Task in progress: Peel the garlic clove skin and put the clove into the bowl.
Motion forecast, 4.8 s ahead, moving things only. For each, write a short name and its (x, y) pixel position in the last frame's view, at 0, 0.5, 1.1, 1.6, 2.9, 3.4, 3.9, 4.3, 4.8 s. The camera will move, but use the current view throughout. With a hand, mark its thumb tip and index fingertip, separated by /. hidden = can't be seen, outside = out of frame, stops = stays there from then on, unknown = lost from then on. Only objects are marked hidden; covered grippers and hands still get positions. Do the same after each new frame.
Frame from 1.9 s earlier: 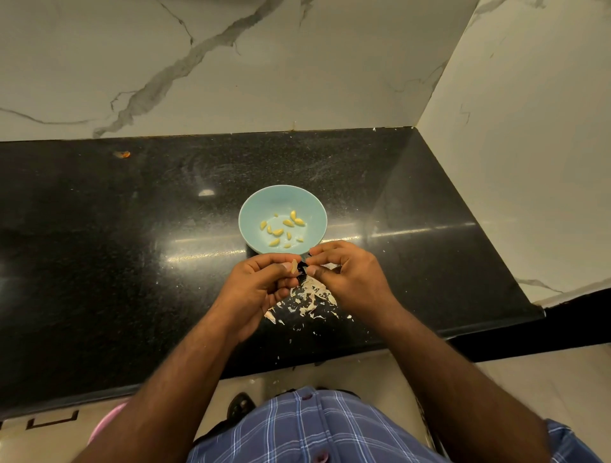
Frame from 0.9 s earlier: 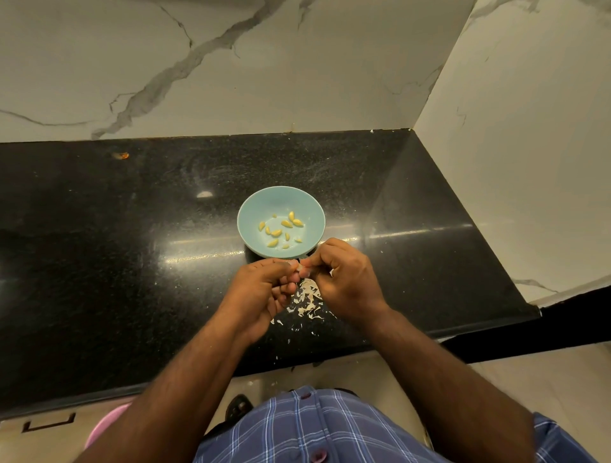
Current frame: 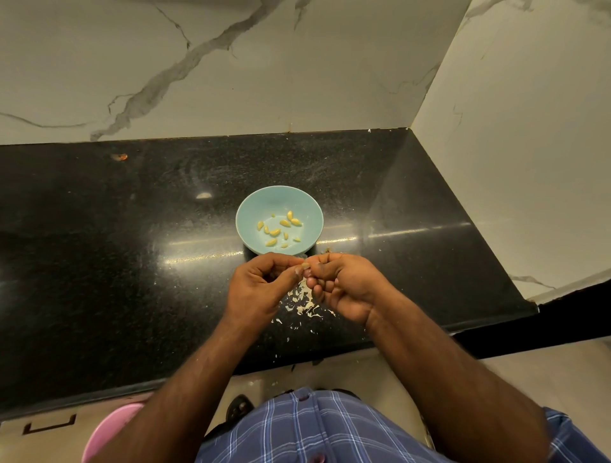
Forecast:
garlic clove: (305, 268) (300, 264) (299, 262) (300, 265) (307, 264) (297, 229) (301, 238) stops
left hand: (301, 270)/(302, 261) (294, 269)/(296, 259) (291, 269)/(295, 260) (293, 272)/(296, 260) (282, 267)/(286, 268) (268, 282)/(272, 272) (284, 285)/(289, 278) (250, 288)/(258, 278) (238, 297)/(244, 289)
right hand: (310, 269)/(303, 267) (308, 263)/(304, 261) (307, 267)/(306, 253) (308, 263)/(308, 253) (305, 263)/(307, 257) (301, 236)/(297, 224) (339, 309)/(333, 307) (315, 307)/(309, 301) (264, 311)/(274, 314)

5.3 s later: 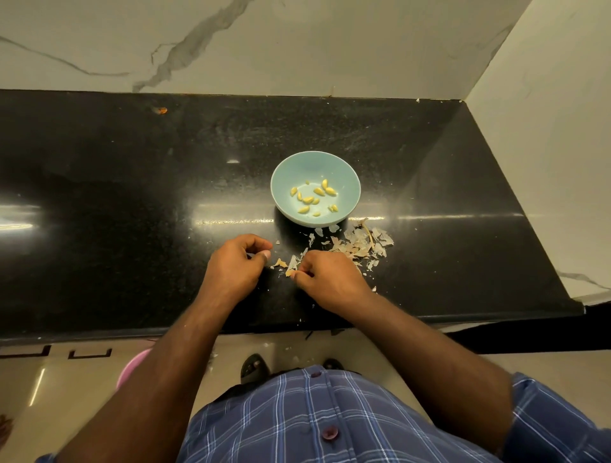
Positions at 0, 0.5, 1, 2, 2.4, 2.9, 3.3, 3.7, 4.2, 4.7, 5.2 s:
garlic clove: (291, 273) (320, 258) (328, 244) (336, 239) (335, 241) (333, 239) (332, 242) (331, 240) (340, 240) (335, 243) (329, 241)
left hand: (268, 249)/(274, 245) (319, 260)/(321, 253) (325, 244)/(328, 248) (328, 238)/(330, 240) (331, 238)/(330, 245) (327, 239)/(329, 248) (331, 243)/(335, 248) (332, 240)/(335, 256) (333, 246)/(339, 242) (338, 245)/(341, 237) (325, 237)/(328, 236)
right hand: (295, 271)/(303, 276) (324, 256)/(324, 253) (334, 239)/(330, 235) (343, 236)/(340, 217) (339, 239)/(338, 225) (340, 239)/(335, 226) (336, 241)/(337, 238) (340, 236)/(338, 229) (344, 237)/(346, 238) (340, 240)/(337, 237) (335, 240)/(327, 231)

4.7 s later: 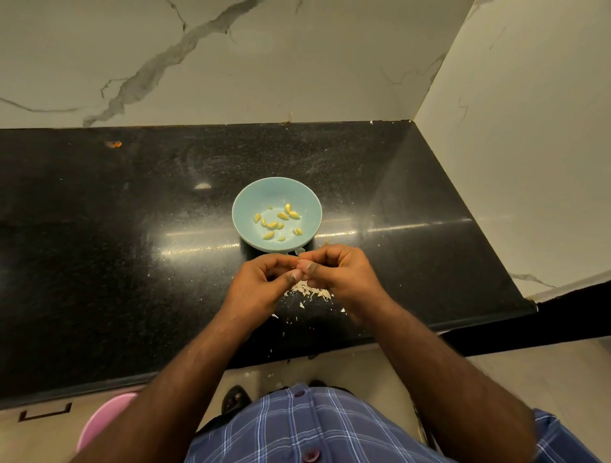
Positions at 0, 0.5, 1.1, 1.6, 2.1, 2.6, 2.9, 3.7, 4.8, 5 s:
left hand: (301, 271)/(303, 262) (288, 264)/(290, 262) (291, 260)/(292, 258) (291, 258)/(294, 257) (291, 259)/(293, 255) (293, 259)/(297, 256) (297, 259)/(302, 266) (301, 262)/(299, 258) (293, 270)/(296, 262) (293, 271)/(297, 264)
right hand: (303, 266)/(300, 263) (298, 266)/(290, 258) (299, 263)/(292, 248) (304, 255)/(300, 250) (304, 261)/(300, 250) (305, 261)/(300, 252) (302, 258)/(300, 248) (304, 260)/(304, 263) (301, 269)/(301, 273) (302, 273)/(300, 274)

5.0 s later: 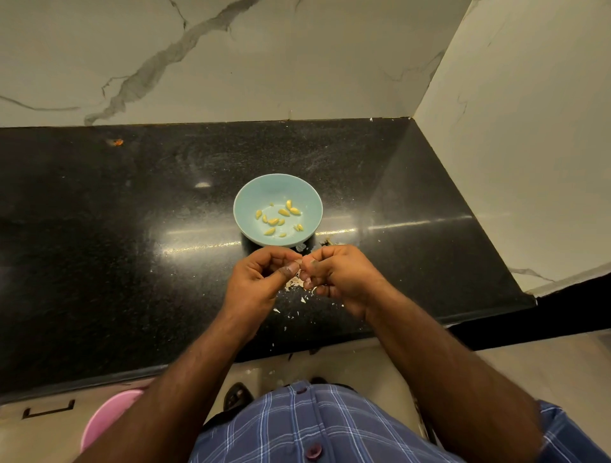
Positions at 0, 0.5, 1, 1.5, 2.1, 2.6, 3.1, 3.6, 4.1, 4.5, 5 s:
garlic clove: (300, 263) (295, 259) (297, 261) (293, 260) (295, 261) (295, 256) (295, 255) (285, 253) (285, 250) (281, 249) (278, 250)
left hand: (294, 266)/(298, 259) (292, 260)/(295, 261) (293, 268)/(291, 256) (290, 266)/(285, 251) (290, 259)/(284, 247) (293, 261)/(283, 249) (291, 259)/(283, 248) (276, 256)/(275, 249) (284, 255)/(285, 244) (280, 253)/(281, 244) (275, 255)/(270, 245)
right hand: (303, 267)/(301, 268) (305, 259)/(303, 260) (308, 265)/(304, 264) (309, 258)/(309, 250) (296, 261)/(297, 253) (302, 253)/(302, 249) (306, 258)/(306, 247) (300, 257)/(298, 248) (290, 257)/(289, 242) (294, 257)/(293, 256) (308, 254)/(303, 245)

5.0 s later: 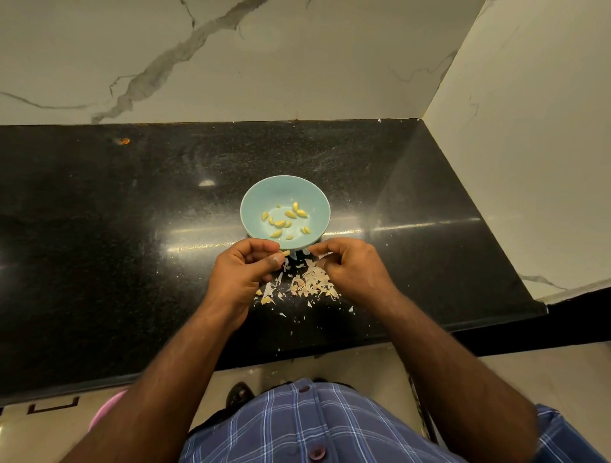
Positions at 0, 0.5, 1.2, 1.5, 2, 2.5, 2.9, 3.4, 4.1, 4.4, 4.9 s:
garlic clove: (285, 253) (283, 254) (300, 223) (283, 229) stops
garlic clove: hidden (257, 292) (257, 292) (257, 292) (273, 287) (293, 271) (310, 270) (305, 273) (307, 271) (306, 271) (307, 265)
left hand: (283, 259)/(277, 249) (278, 259)/(274, 250) (252, 264)/(262, 254) (246, 283)/(252, 274) (247, 271)/(250, 267) (294, 276)/(298, 274) (311, 272)/(314, 271) (302, 275)/(308, 277) (297, 270)/(307, 266) (302, 268)/(304, 273) (302, 268)/(305, 266)
right hand: (316, 258)/(311, 249) (305, 261)/(308, 248) (299, 228)/(295, 217) (267, 292)/(264, 285) (276, 286)/(265, 278) (296, 272)/(294, 265) (315, 266)/(313, 265) (311, 270)/(309, 268) (312, 272)/(310, 269) (313, 268)/(311, 268) (312, 263)/(310, 263)

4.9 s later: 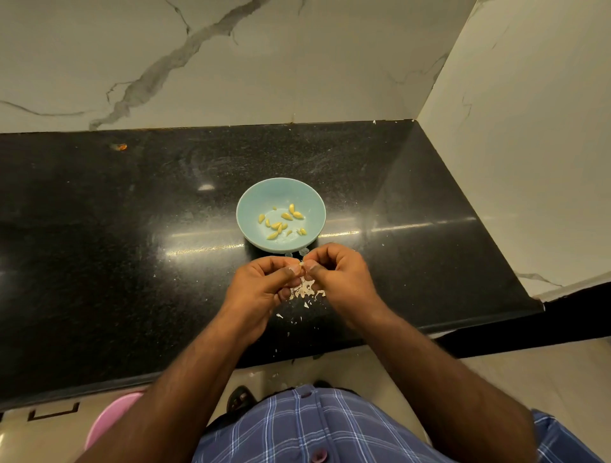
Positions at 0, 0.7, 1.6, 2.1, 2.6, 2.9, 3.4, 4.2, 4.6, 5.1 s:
left hand: (298, 269)/(300, 267) (299, 270)/(302, 266) (298, 272)/(293, 260) (300, 277)/(291, 260) (297, 274)/(286, 263) (297, 272)/(287, 264) (296, 278)/(286, 265) (295, 275)/(290, 262) stops
right hand: (308, 264)/(305, 263) (310, 265)/(309, 254) (305, 273)/(304, 250) (309, 275)/(309, 258) (304, 273)/(306, 258) (305, 269)/(306, 256) (308, 278)/(308, 264) (302, 279)/(301, 268) (305, 270)/(307, 261) (304, 266)/(305, 258)

